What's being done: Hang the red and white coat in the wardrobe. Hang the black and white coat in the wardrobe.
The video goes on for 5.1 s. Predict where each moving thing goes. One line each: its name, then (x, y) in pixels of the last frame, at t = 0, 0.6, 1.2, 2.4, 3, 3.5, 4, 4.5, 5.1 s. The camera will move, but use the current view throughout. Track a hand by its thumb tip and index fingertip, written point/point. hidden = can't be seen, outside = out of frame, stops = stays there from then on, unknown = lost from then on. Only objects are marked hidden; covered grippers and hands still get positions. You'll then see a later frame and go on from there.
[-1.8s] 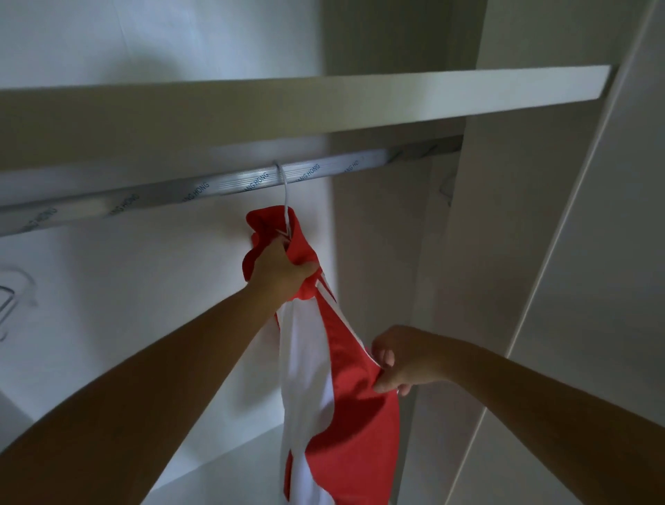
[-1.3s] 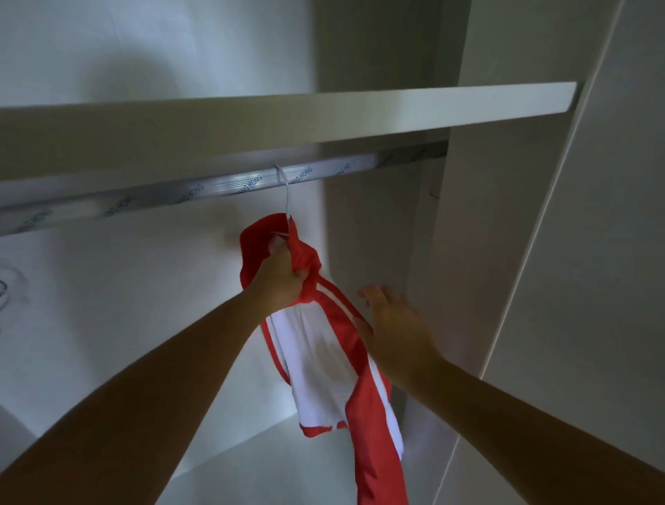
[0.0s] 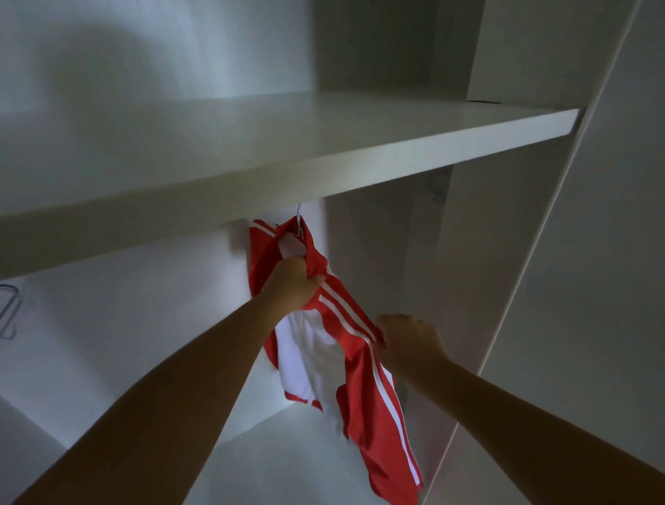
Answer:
red and white jacket: (332, 349) (377, 381) hidden hidden hidden hidden hidden hidden hidden
left hand: (320, 269)/(312, 280) (356, 312)/(339, 285) unknown
right hand: (369, 328)/(378, 335) (423, 367)/(417, 351) unknown

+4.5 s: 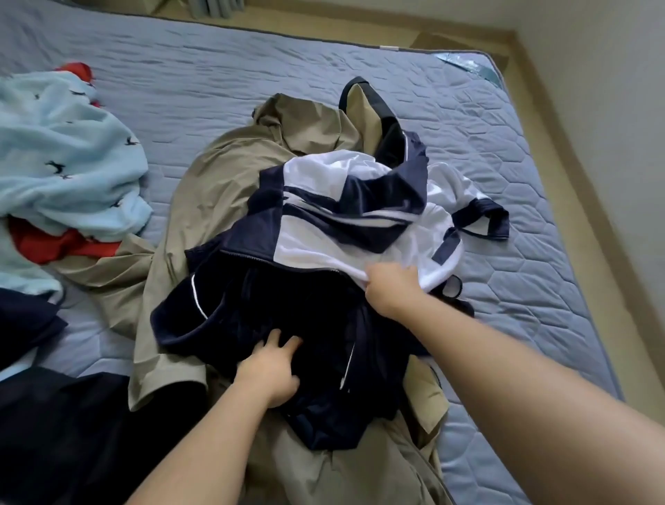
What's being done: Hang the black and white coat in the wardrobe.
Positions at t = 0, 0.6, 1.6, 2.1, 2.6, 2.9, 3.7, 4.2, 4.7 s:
dark navy and white jacket: (359, 219) (445, 238) hidden hidden hidden hidden hidden hidden hidden
left hand: (295, 375)/(300, 334) (479, 409)/(471, 247) unknown
right hand: (374, 278)/(367, 283) outside unknown

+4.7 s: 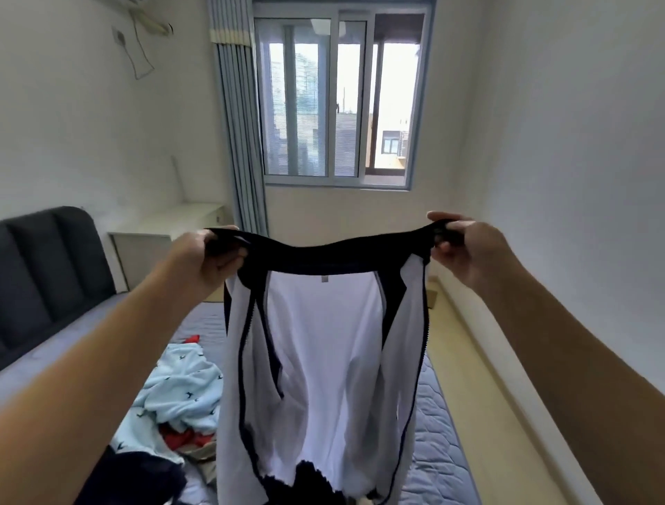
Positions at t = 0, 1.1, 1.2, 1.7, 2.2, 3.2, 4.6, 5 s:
dark navy and white jacket: (322, 370) (331, 467) (331, 478) (331, 478) (331, 481) (331, 480) (331, 478) (334, 472)
left hand: (214, 239)/(235, 232) outside outside outside outside outside outside outside
right hand: (446, 230)/(429, 217) outside outside outside outside outside outside outside

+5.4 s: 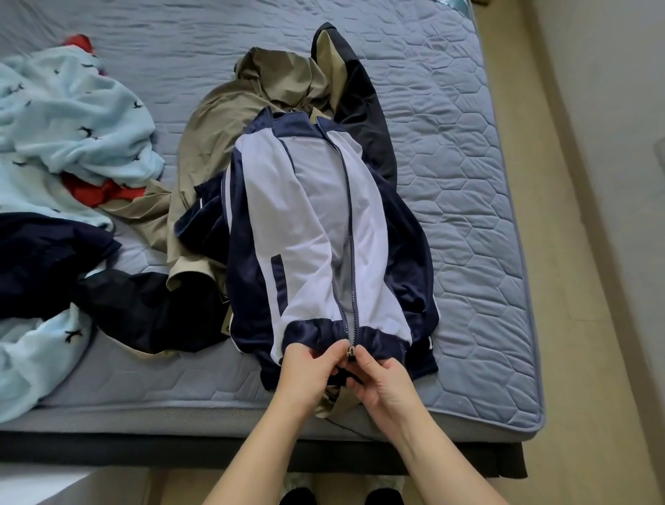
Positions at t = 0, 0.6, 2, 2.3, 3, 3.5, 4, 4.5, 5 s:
dark navy and white jacket: (327, 245) (329, 240) (328, 236) (322, 235) (316, 225) stops
left hand: (346, 339)/(345, 364) (340, 333)/(347, 355) (332, 345)/(312, 374) (327, 339)/(308, 367) (325, 322)/(307, 350) (315, 338)/(298, 364) (308, 341)/(290, 368) (298, 346)/(284, 372) (296, 348)/(281, 376)
right hand: (352, 348)/(339, 349) (355, 344)/(343, 349) (358, 344)/(347, 372) (344, 348)/(348, 351) (348, 328)/(350, 325) (349, 335)/(350, 355) (336, 326)/(331, 335) (345, 344)/(339, 344) (327, 342)/(318, 353)

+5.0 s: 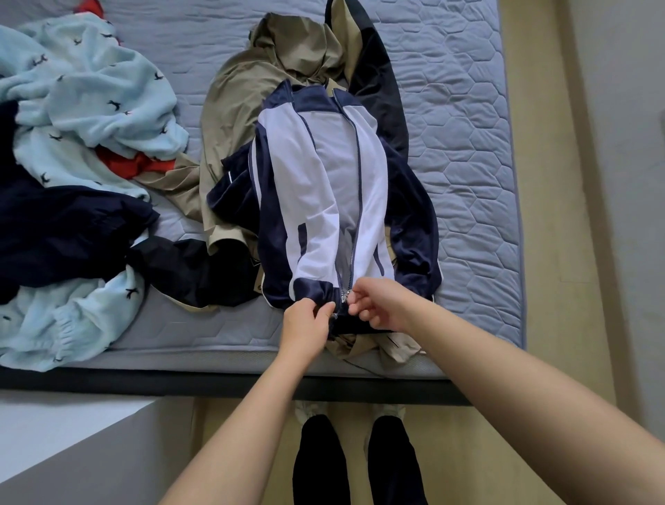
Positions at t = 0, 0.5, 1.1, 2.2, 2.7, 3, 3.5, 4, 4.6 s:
dark navy and white jacket: (341, 203) (339, 208) (335, 208) (342, 221) (352, 232) (364, 247) (359, 244) (348, 253) (341, 261)
left hand: (328, 301)/(317, 321) (325, 310)/(312, 329) (340, 268)/(334, 279) (354, 230)/(343, 237) (341, 197)/(337, 205) (357, 237)/(348, 236) (343, 223)/(353, 218) (337, 234)/(321, 246) (302, 268)/(312, 259)
right hand: (353, 295)/(348, 304) (367, 284)/(359, 285) (366, 232)/(372, 239) (400, 197)/(400, 202) (401, 206)/(406, 214) (392, 236)/(390, 244) (383, 260)/(378, 267) (365, 250)/(354, 238) (379, 260)/(371, 240)

